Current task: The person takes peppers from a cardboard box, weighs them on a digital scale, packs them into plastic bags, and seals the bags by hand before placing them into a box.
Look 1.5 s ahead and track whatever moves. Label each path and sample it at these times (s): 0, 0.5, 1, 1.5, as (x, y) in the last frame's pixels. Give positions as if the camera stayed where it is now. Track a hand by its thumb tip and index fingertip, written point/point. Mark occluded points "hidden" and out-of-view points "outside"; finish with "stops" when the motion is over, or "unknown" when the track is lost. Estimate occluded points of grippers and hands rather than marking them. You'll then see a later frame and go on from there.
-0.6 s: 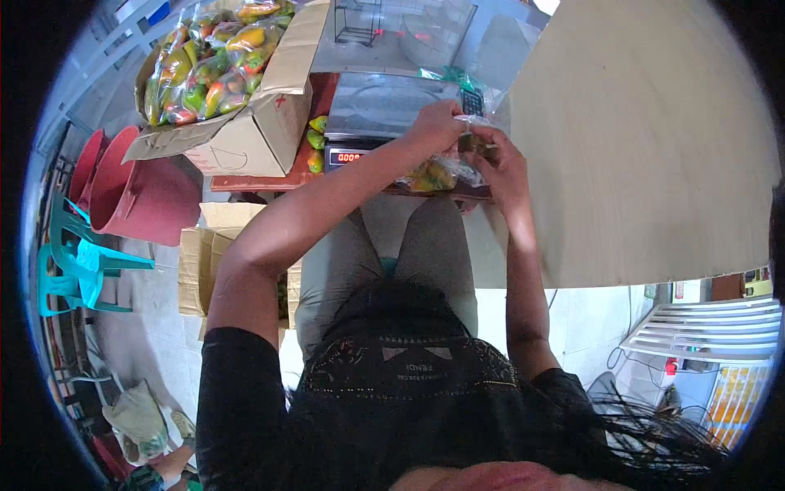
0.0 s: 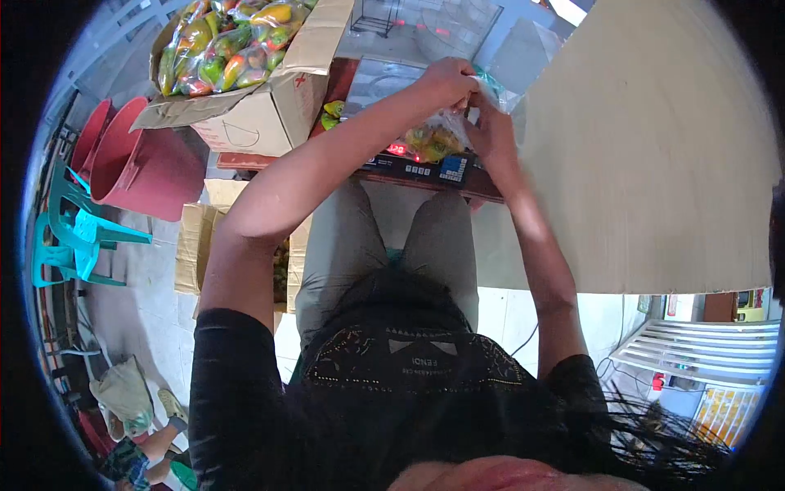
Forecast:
clear plastic bag of peppers: (433, 135) (415, 145) (416, 96) (421, 72)
left hand: (479, 87)/(475, 88) (437, 90)/(432, 92) (450, 59)/(440, 48) (437, 19)/(429, 18)
right hand: (461, 120)/(466, 96) (436, 124)/(446, 126) (459, 50)/(474, 24) (464, 24)/(465, 20)

